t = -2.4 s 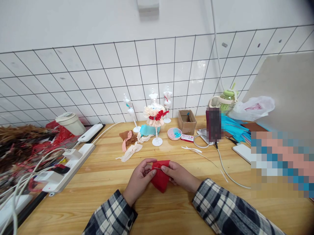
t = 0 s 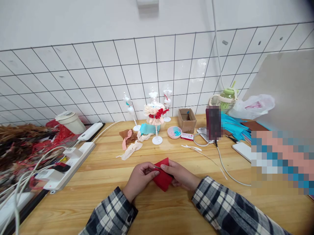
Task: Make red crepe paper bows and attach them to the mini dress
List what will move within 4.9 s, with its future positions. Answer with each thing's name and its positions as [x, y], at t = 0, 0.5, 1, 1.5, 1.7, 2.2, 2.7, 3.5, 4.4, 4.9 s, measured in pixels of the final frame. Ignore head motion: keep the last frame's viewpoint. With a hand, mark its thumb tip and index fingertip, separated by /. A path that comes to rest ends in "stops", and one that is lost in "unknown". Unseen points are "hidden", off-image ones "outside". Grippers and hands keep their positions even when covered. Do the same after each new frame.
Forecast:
red crepe paper sheet: [163, 175] [163, 175] [163, 176] [162, 175] [162, 175] [160, 173] [161, 178] [162, 162] stops
folded red crepe paper piece: hidden hidden hidden hidden hidden hidden [161, 157] [150, 148] [147, 148] [147, 148]
black thread snips: [159, 168] [160, 169] [162, 170] [163, 169] [163, 169] [170, 166] [169, 161] [172, 152] [176, 145] [176, 145]
left hand: [160, 172]/[158, 172] [159, 171]/[157, 172] [159, 171]/[157, 172] [159, 171]/[157, 170] [159, 171]/[157, 171] [157, 169]/[156, 167] [156, 171]/[159, 165] [146, 150]/[147, 144] [163, 175]/[164, 164] [161, 167]/[162, 161]
right hand: [160, 164]/[160, 169] [159, 165]/[160, 169] [160, 164]/[160, 169] [161, 163]/[162, 168] [160, 164]/[161, 168] [165, 157]/[166, 162] [170, 165]/[168, 164] [166, 168]/[165, 154] [171, 158]/[169, 154] [203, 139]/[204, 145]

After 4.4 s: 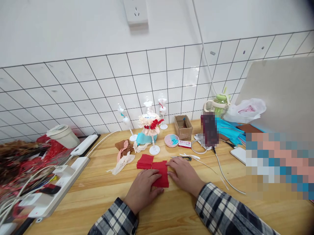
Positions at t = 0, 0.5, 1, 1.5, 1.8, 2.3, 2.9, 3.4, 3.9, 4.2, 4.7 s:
red crepe paper sheet: [161, 174] [153, 169] stops
white double-sided tape strip: [190, 155] [190, 155] [190, 155] [171, 171] [177, 169] hidden hidden hidden hidden hidden hidden
left hand: [162, 190]/[163, 177] [159, 182]/[161, 175] [161, 182]/[163, 178] [161, 181]/[163, 169] [174, 171]/[175, 170] [176, 175]/[177, 176] [173, 178]/[174, 180] [162, 167]/[164, 169] [173, 173]/[174, 174] [173, 173]/[175, 175] [174, 175]/[176, 176]
right hand: [169, 171]/[167, 165] [201, 147]/[203, 153] [192, 154]/[192, 157] [180, 168]/[180, 170] [180, 168]/[179, 170] [179, 173]/[178, 175] [175, 174]/[173, 179] [186, 160]/[182, 161] [184, 152]/[183, 150] [185, 156]/[184, 152] [185, 158]/[185, 156]

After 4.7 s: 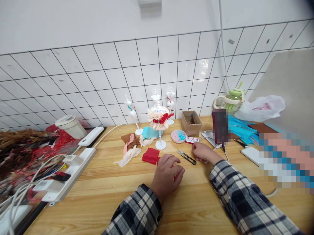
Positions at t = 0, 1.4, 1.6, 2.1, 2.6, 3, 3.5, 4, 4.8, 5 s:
white double-sided tape strip: hidden [175, 149] [175, 150] [175, 149] [175, 149] [176, 150] [164, 156] [171, 160] stops
left hand: [183, 170]/[184, 172] [182, 161]/[168, 142] [184, 162]/[170, 143] [182, 163]/[169, 143] [181, 162]/[170, 143] [180, 162]/[174, 146] [163, 174]/[164, 153] [169, 172]/[172, 158] [173, 168]/[177, 168] [173, 168]/[176, 168]
right hand: [192, 154]/[191, 152] [188, 164]/[186, 160] [186, 164]/[186, 161] [183, 164]/[186, 163] [193, 153]/[195, 154] [193, 152]/[197, 149] [180, 164]/[174, 156] [179, 166]/[176, 167] [175, 165]/[174, 165] [176, 165]/[173, 166]

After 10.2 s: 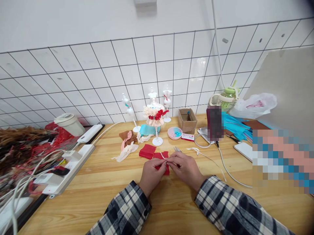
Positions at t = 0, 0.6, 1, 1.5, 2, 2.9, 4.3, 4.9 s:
white double-sided tape strip: [163, 157] [165, 156] [165, 156] [171, 158] [165, 159] [166, 165] stops
left hand: [165, 163]/[170, 165] [166, 164]/[170, 166] [168, 164]/[170, 167] [168, 170]/[170, 175] [157, 168]/[159, 172] [165, 169]/[166, 176] [162, 163]/[164, 172] [162, 164]/[163, 159]
right hand: [169, 163]/[164, 161] [169, 162]/[166, 162] [169, 162]/[168, 162] [174, 152]/[175, 154] [176, 149]/[177, 151] [193, 117]/[192, 116] [172, 161]/[171, 163] [174, 164]/[171, 165]

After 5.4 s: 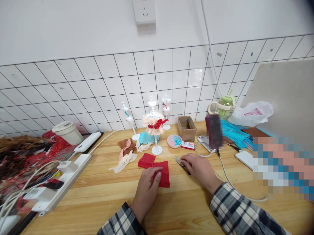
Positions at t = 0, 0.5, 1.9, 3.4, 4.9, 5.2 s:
left hand: [160, 173]/[163, 171] [177, 186]/[177, 185] [160, 185]/[162, 185] [162, 183]/[162, 185] [162, 180]/[163, 182] [162, 180]/[163, 181]
right hand: [183, 161]/[182, 161] [190, 160]/[186, 160] [180, 168]/[177, 166] [169, 180]/[168, 179] [169, 178]/[169, 181] [169, 178]/[168, 180]

